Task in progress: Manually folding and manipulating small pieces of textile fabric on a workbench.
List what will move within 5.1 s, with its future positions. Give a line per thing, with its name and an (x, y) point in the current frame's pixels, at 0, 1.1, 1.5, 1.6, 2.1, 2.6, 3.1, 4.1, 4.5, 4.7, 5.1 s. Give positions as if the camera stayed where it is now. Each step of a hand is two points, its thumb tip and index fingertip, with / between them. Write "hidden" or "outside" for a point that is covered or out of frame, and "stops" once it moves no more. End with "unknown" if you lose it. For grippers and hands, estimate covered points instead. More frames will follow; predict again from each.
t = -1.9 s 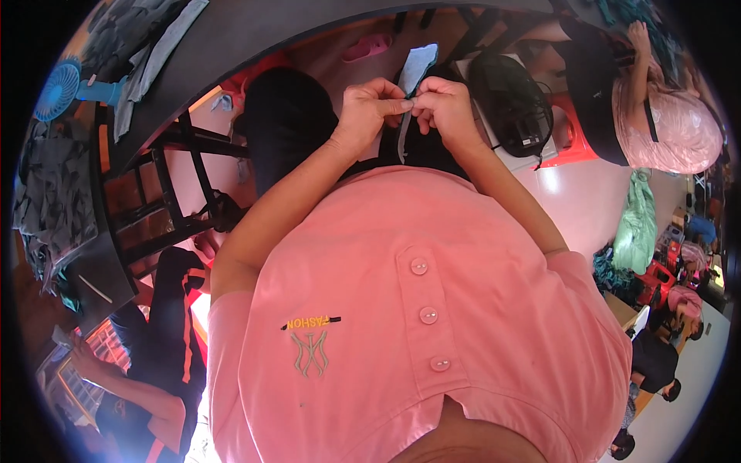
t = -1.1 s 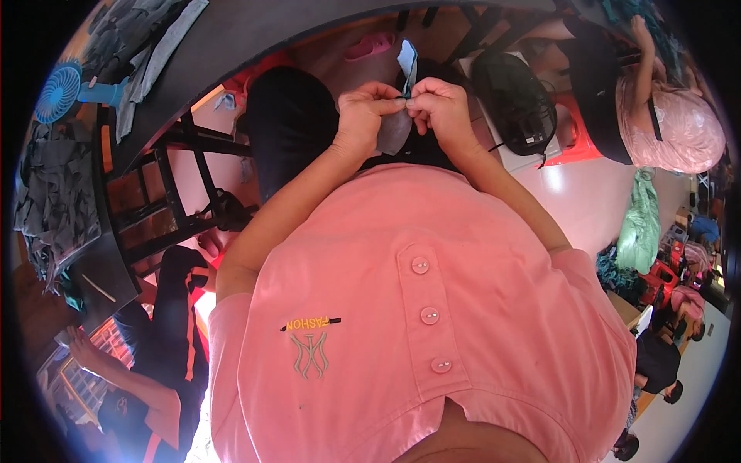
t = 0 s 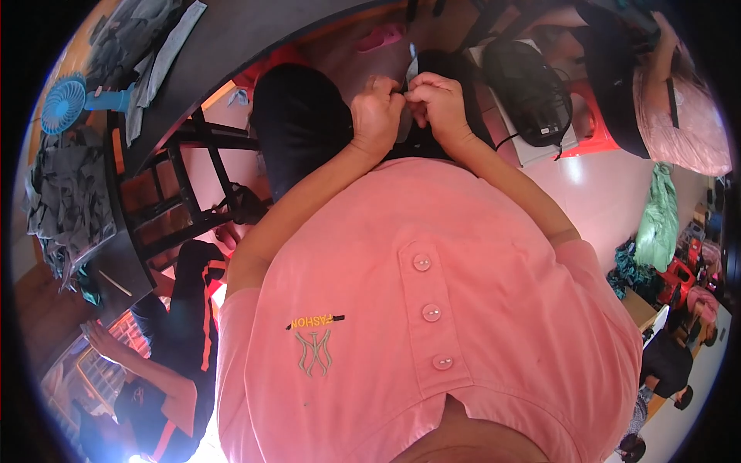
small gray-blue and teal velvet fabric piece: (408, 93) (364, 84) (372, 80) (376, 80) (388, 92) (387, 96) (389, 105) (386, 107) (380, 110) (369, 101) (377, 103)
left hand: (396, 94)/(395, 88) (364, 85)/(368, 75) (363, 85)/(377, 69) (369, 86)/(383, 69) (378, 102)/(387, 91) (378, 103)/(395, 88) (377, 109)/(398, 97) (381, 111)/(395, 95) (375, 112)/(391, 99) (363, 104)/(374, 87) (368, 105)/(378, 84)
right hand: (410, 94)/(410, 98) (392, 84)/(395, 84) (393, 81)/(396, 78) (395, 82)/(400, 79) (405, 87)/(408, 84) (390, 127)/(392, 123) (400, 111)/(404, 109) (406, 105)/(406, 97) (403, 130)/(393, 113) (403, 143)/(386, 108) (412, 117)/(399, 87)

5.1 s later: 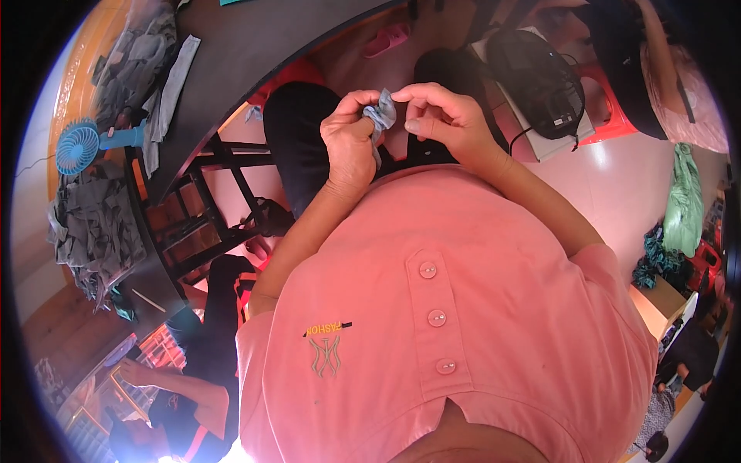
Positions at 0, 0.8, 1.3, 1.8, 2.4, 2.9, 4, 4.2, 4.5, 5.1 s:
small gray-blue and teal velvet fabric piece: (380, 116) (376, 125) (387, 129) (392, 135) (379, 104) (371, 78) (378, 85) (385, 112) (392, 111) (405, 111)
left hand: (372, 118)/(378, 96) (373, 130)/(389, 111) (379, 135)/(394, 122) (386, 136)/(402, 121) (368, 106)/(380, 94) (363, 83)/(368, 69) (371, 91)/(373, 80) (380, 115)/(383, 105) (385, 110)/(390, 108) (388, 107)/(402, 103)
right hand: (415, 126)/(398, 98) (419, 152)/(394, 129) (412, 118)/(406, 116) (411, 117)/(412, 112) (394, 93)/(394, 90) (374, 91)/(374, 60) (374, 87)/(371, 74) (376, 107)/(382, 95) (385, 94)/(391, 91) (406, 100)/(407, 94)

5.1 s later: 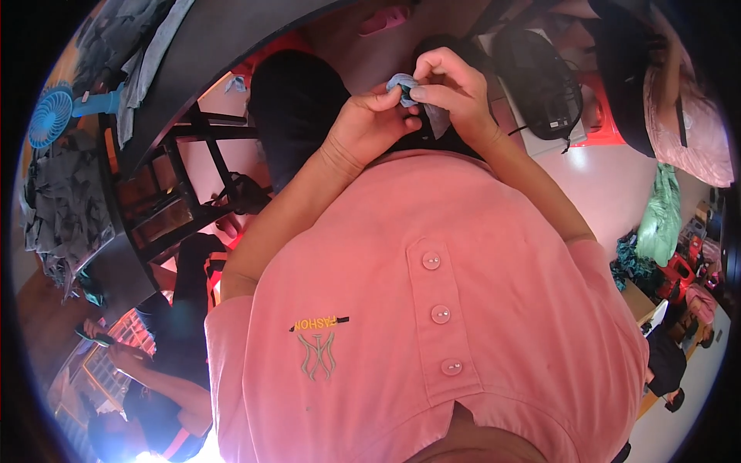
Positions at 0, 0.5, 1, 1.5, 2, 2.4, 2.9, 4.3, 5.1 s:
small gray-blue and teal velvet fabric piece: (411, 94) (413, 95) (418, 100) (430, 109) (426, 123) (423, 124) (446, 126) (423, 79) (409, 86)
left hand: (394, 87)/(408, 85) (404, 89)/(416, 91) (411, 101)/(416, 94) (424, 118)/(427, 103) (417, 129)/(426, 117) (415, 132)/(428, 122) (428, 129)/(445, 117) (427, 89)/(420, 83) (420, 103)/(408, 99)
right hand: (416, 83)/(417, 77) (424, 88)/(422, 85) (418, 95)/(423, 95) (435, 98)/(438, 94) (439, 109)/(436, 106) (439, 127)/(426, 121) (435, 131)/(428, 111) (405, 127)/(414, 89) (422, 91)/(420, 94)

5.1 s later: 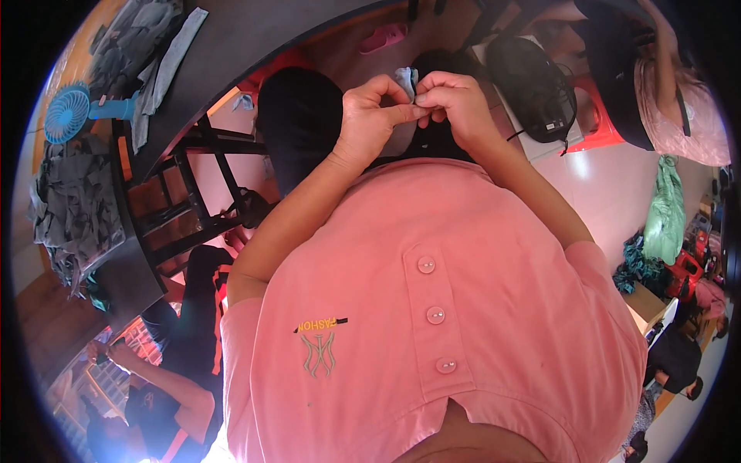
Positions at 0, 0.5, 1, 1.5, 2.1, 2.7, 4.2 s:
small gray-blue and teal velvet fabric piece: (408, 95) (413, 103) (414, 95) (415, 84) (395, 69) (391, 78) (405, 100)
left hand: (418, 111)/(407, 107) (413, 98)/(408, 94) (409, 93)/(407, 92) (404, 94)/(405, 84) (387, 78)/(388, 70) (387, 82)/(392, 69) (395, 97)/(411, 80)
right hand: (420, 99)/(418, 102) (428, 95)/(425, 97) (428, 90)/(425, 93) (431, 79)/(426, 82) (403, 82)/(409, 86) (402, 83)/(406, 86) (422, 84)/(416, 88)

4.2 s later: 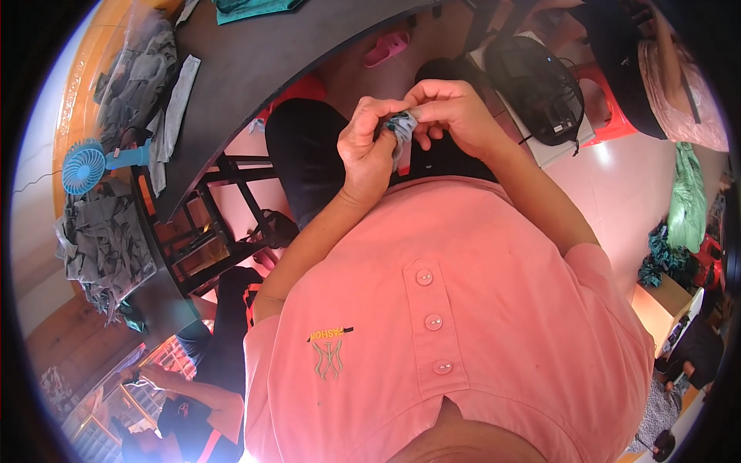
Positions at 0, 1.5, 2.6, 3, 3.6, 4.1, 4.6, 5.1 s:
small gray-blue and teal velvet fabric piece: (401, 127) (403, 125) (399, 125) (403, 138) (406, 134) (408, 137) (386, 121) (396, 133)
left hand: (392, 125)/(403, 107) (394, 135)/(400, 126) (396, 129)/(409, 113) (401, 143)/(419, 126) (397, 134)/(411, 116) (404, 136)/(415, 123) (377, 120)/(387, 107) (388, 130)/(392, 114)
right hand: (415, 109)/(410, 113) (413, 128)/(418, 129) (410, 137)/(416, 133) (413, 154)/(418, 149) (424, 123)/(418, 118) (424, 121)/(429, 117) (402, 105)/(408, 97) (411, 114)/(407, 101)

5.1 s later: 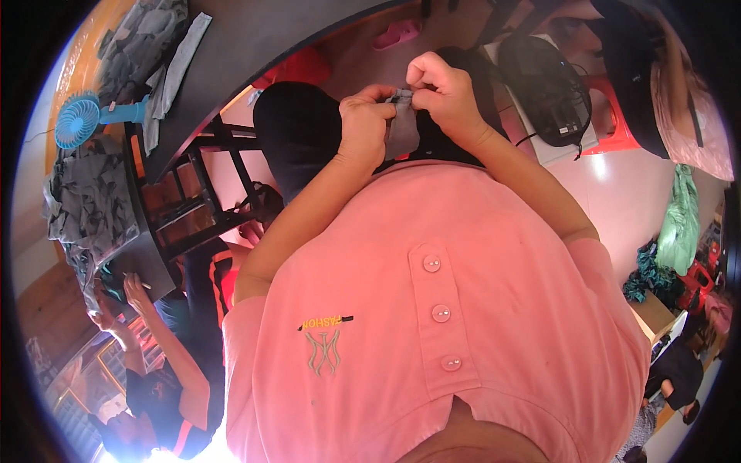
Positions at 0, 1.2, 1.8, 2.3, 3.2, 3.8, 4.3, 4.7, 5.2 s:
small gray-blue and teal velvet fabric piece: (402, 110) (427, 100) (395, 107) (357, 79) (381, 102) (398, 114) (408, 145) (400, 132) (412, 131)
left hand: (394, 106)/(400, 92) (417, 104)/(424, 106) (384, 99)/(409, 137) (323, 84)/(379, 172) (333, 95)/(400, 176) (351, 106)/(419, 180) (362, 158)/(426, 175) (389, 137)/(419, 156) (384, 122)/(409, 192)
right hand: (419, 93)/(417, 80) (426, 83)/(429, 82) (360, 89)/(369, 89) (512, 397)/(461, 345) (409, 95)/(393, 92) (425, 113)/(411, 106) (431, 132)/(420, 132) (431, 132)/(420, 128) (424, 130)/(420, 123)

